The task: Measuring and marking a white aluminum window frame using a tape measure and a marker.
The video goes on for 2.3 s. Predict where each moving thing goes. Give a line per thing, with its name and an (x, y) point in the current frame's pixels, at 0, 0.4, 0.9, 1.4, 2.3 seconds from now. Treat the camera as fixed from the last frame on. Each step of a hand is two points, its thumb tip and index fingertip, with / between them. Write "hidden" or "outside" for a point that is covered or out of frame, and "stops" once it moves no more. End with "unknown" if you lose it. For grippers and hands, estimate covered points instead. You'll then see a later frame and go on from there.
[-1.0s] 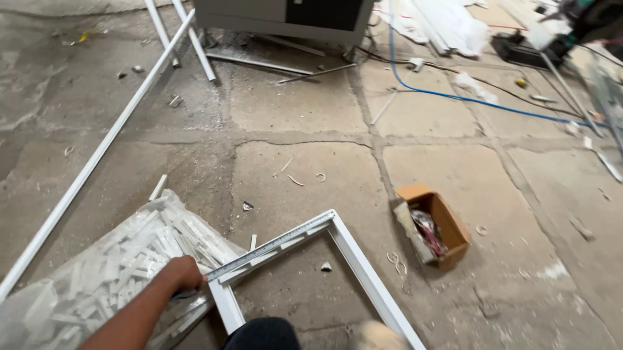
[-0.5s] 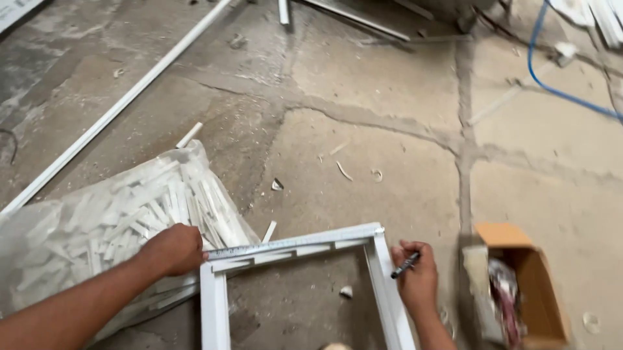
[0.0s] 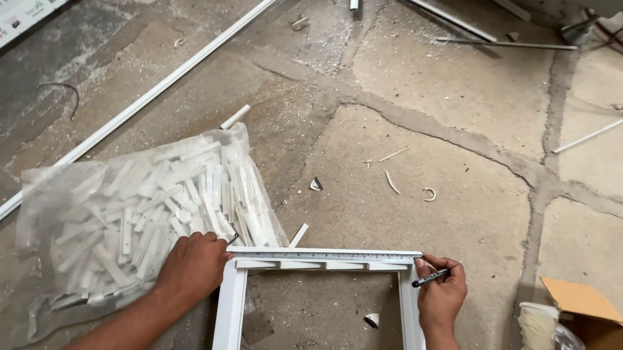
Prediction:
tape measure: (311, 255) (313, 254) (313, 254) (317, 255) (317, 234)
black marker: (430, 278) (428, 276) (429, 278) (429, 276) (458, 302)
left hand: (231, 258)/(218, 259) (233, 256)/(224, 256) (234, 256)/(223, 258) (236, 256)/(226, 257) (233, 243)/(222, 247)
right hand: (420, 261)/(434, 261) (421, 259)/(434, 260) (422, 259)/(433, 261) (422, 259)/(433, 260) (451, 284)/(465, 285)

